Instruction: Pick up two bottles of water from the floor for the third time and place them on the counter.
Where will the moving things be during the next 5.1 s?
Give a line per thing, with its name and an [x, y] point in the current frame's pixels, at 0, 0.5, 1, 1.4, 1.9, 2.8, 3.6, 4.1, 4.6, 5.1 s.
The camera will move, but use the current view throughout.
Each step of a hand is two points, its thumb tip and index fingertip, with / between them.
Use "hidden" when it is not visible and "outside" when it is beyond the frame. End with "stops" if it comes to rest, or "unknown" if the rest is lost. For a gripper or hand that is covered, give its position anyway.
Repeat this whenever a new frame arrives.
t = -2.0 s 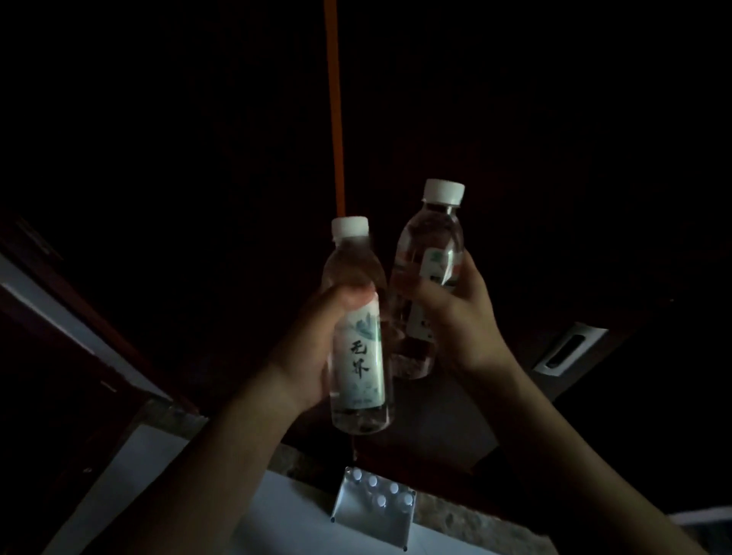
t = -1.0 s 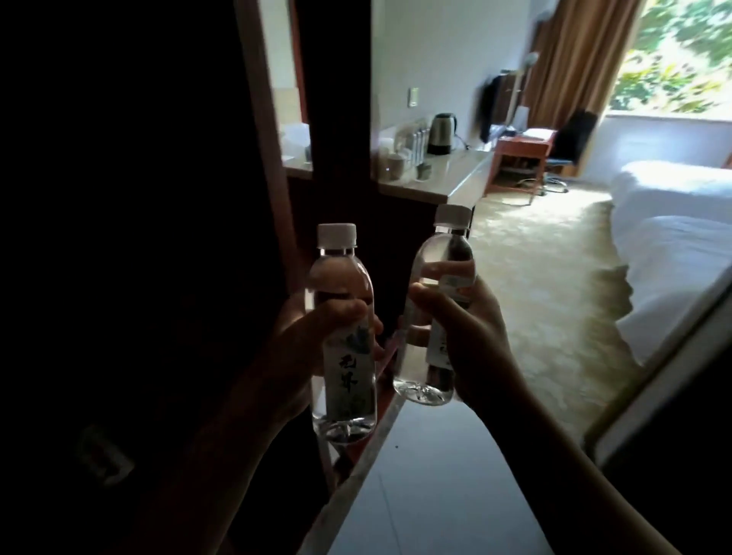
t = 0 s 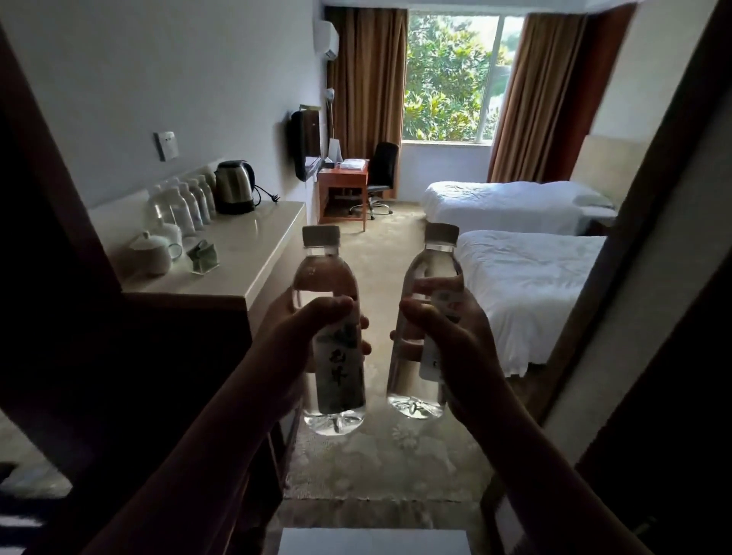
clear water bottle with white cap: [328, 334] [384, 235] [400, 179] [394, 156] [402, 145] [394, 132] [400, 127] [392, 125] [391, 120] [385, 122]
clear water bottle with white cap: [427, 324] [445, 233] [438, 177] [425, 155] [426, 149] [411, 133] [412, 129] [403, 128] [402, 122] [393, 123]
left hand: [350, 307]/[351, 302] [398, 216]/[397, 227] [408, 166]/[407, 172] [400, 144]/[400, 151] [407, 137]/[407, 140] [398, 126]/[398, 129] [403, 122]/[402, 126] [393, 121]/[394, 123] [393, 116]/[393, 118] [387, 121]/[387, 121]
right hand: [394, 303]/[411, 284] [432, 217]/[440, 213] [429, 169]/[433, 166] [418, 149]/[421, 147] [419, 143]/[423, 142] [406, 128]/[409, 128] [409, 126]/[410, 126] [400, 126]/[401, 125] [399, 120]/[400, 120] [391, 123]/[391, 122]

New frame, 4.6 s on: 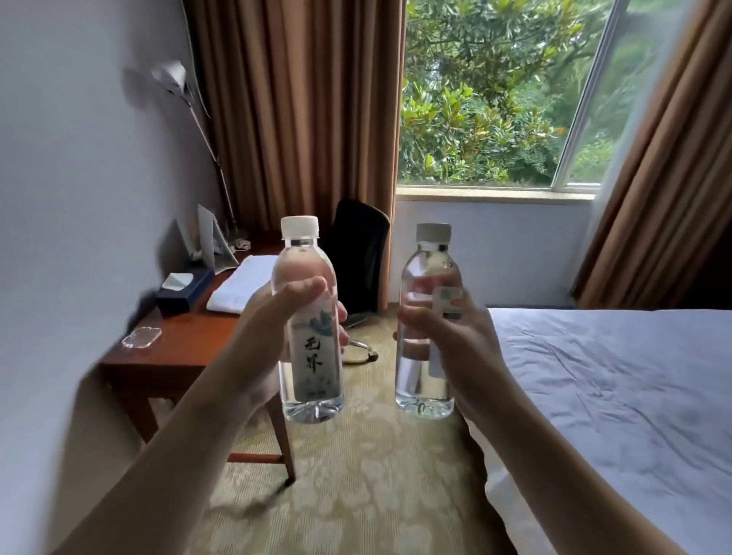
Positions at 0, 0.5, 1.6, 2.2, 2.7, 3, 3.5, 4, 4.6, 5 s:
clear water bottle with white cap: [307, 324] [307, 240] [204, 277] [208, 311] [206, 327] [185, 331] [163, 331] [155, 331] [155, 329] [158, 319]
clear water bottle with white cap: [428, 325] [364, 219] [224, 261] [221, 297] [224, 313] [194, 313] [174, 316] [166, 318] [166, 317] [169, 308]
left hand: [327, 288]/[336, 289] [315, 229]/[319, 228] [219, 281]/[198, 279] [222, 319]/[203, 320] [222, 337]/[204, 339] [200, 341]/[186, 342] [181, 342]/[164, 340] [175, 341]/[159, 342] [177, 340]/[159, 338] [179, 336]/[161, 342]
right hand: [402, 311]/[409, 284] [348, 229]/[348, 217] [223, 281]/[218, 268] [225, 319]/[216, 310] [233, 334]/[227, 330] [197, 335]/[198, 325] [184, 336]/[182, 328] [176, 337]/[174, 328] [175, 336]/[173, 326] [186, 326]/[186, 319]

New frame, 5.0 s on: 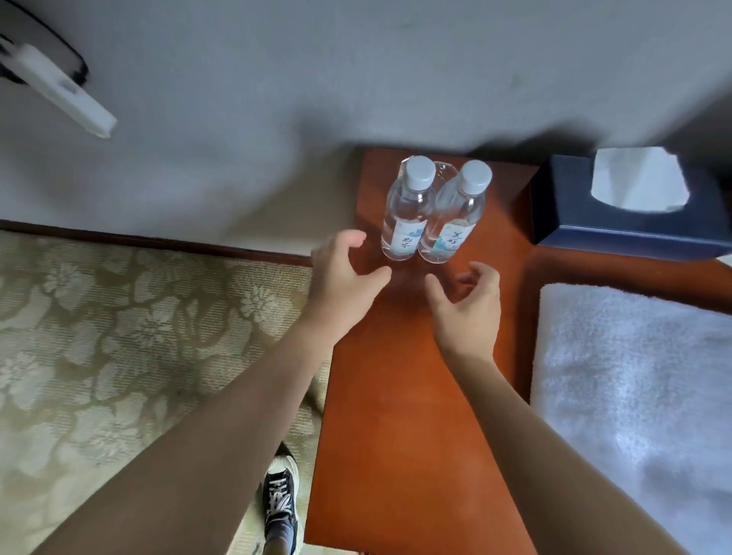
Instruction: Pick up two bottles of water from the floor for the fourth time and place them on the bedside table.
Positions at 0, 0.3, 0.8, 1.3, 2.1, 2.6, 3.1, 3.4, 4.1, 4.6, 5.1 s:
left hand: [388, 270]/[368, 238] [122, 271]/[108, 279] unknown
right hand: [429, 273]/[468, 261] [249, 232]/[279, 219] unknown

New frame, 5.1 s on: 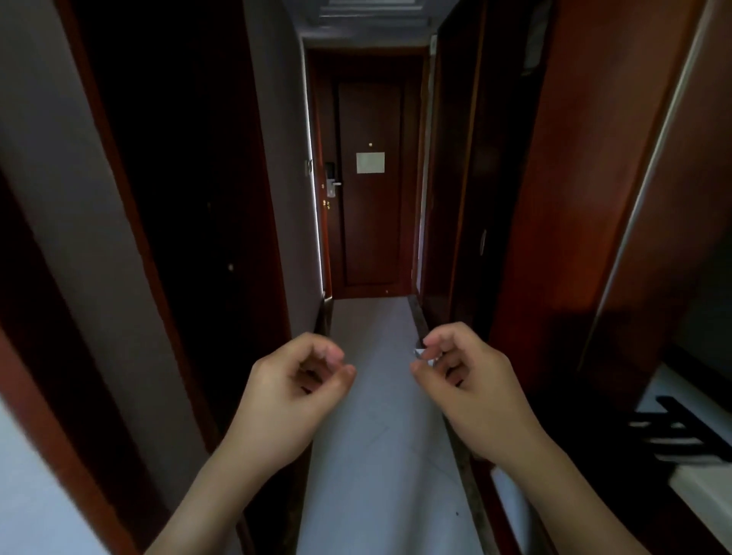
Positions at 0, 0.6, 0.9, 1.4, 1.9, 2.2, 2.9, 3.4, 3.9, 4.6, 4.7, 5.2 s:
clear water bottle with white cap: hidden hidden [430, 359] [430, 359] [430, 359] [430, 359] [430, 359] [430, 359] [430, 359] [430, 361] [430, 361] [438, 324]
clear water bottle with white cap: hidden hidden [437, 360] [437, 360] [437, 360] [437, 360] [437, 360] [437, 360] [437, 360] [438, 366] [438, 366] [444, 328]
left hand: [347, 373]/[346, 368] [384, 235]/[381, 235] [400, 220]/[396, 221] [389, 203]/[387, 204] [371, 193]/[370, 191] [383, 197]/[382, 195] [419, 211]/[418, 208] [434, 240]/[434, 239] [434, 299]/[434, 301] [430, 362]/[434, 358] [431, 362]/[435, 358] [438, 326]/[442, 322]
right hand: [411, 365]/[420, 353] [409, 237]/[414, 230] [419, 222]/[423, 218] [404, 204]/[407, 202] [380, 193]/[384, 192] [392, 194]/[396, 194] [428, 214]/[430, 212] [444, 242]/[445, 242] [440, 303]/[441, 305] [431, 365]/[442, 367] [432, 365]/[442, 368] [437, 327]/[445, 329]

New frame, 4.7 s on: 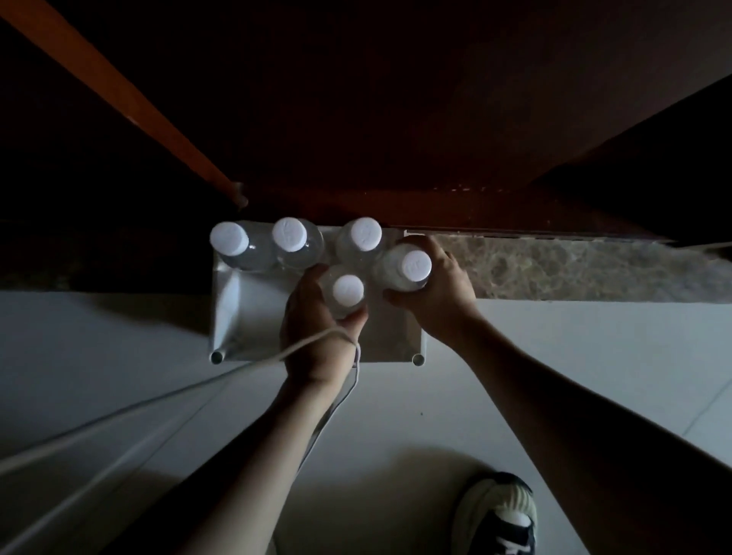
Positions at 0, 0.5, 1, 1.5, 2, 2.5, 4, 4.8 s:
clear water bottle with white cap: [344, 293] [340, 211] hidden hidden hidden hidden hidden hidden
clear water bottle with white cap: [406, 269] [677, 113] hidden hidden hidden hidden hidden hidden
left hand: [364, 297]/[326, 264] [505, 263]/[345, 66] unknown
right hand: [385, 295]/[402, 244] [501, 285]/[578, 92] unknown

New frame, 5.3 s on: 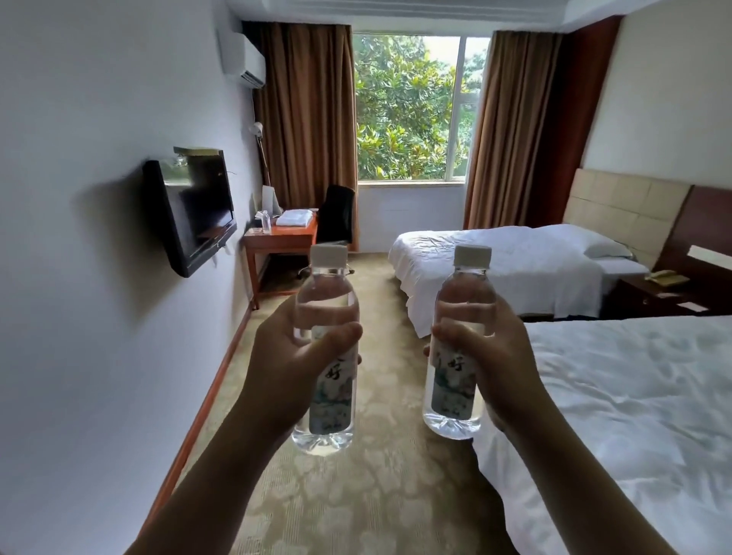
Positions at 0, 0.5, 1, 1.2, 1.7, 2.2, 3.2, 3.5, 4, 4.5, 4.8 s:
clear water bottle with white cap: [326, 352] [347, 237] [344, 190] [356, 191] [381, 176] [407, 169] [509, 175] [539, 176] [590, 176] [643, 185] [666, 198]
clear water bottle with white cap: [461, 346] [420, 237] [392, 194] [400, 196] [415, 178] [431, 172] [526, 179] [556, 180] [608, 183] [663, 189] [684, 202]
left hand: [353, 329]/[347, 290] [360, 225]/[357, 210] [352, 181]/[351, 176] [365, 184]/[362, 178] [387, 171]/[385, 168] [412, 166]/[414, 163] [512, 173]/[519, 170] [543, 173]/[547, 172] [595, 174]/[600, 172] [650, 184]/[653, 181] [672, 200]/[674, 194]
right hand: [436, 329]/[441, 300] [407, 226]/[410, 222] [384, 190]/[386, 181] [393, 189]/[395, 185] [410, 173]/[412, 172] [427, 167]/[432, 170] [523, 174]/[534, 175] [554, 177]/[562, 176] [605, 179]/[616, 181] [659, 186]/[671, 186] [681, 201]/[691, 200]

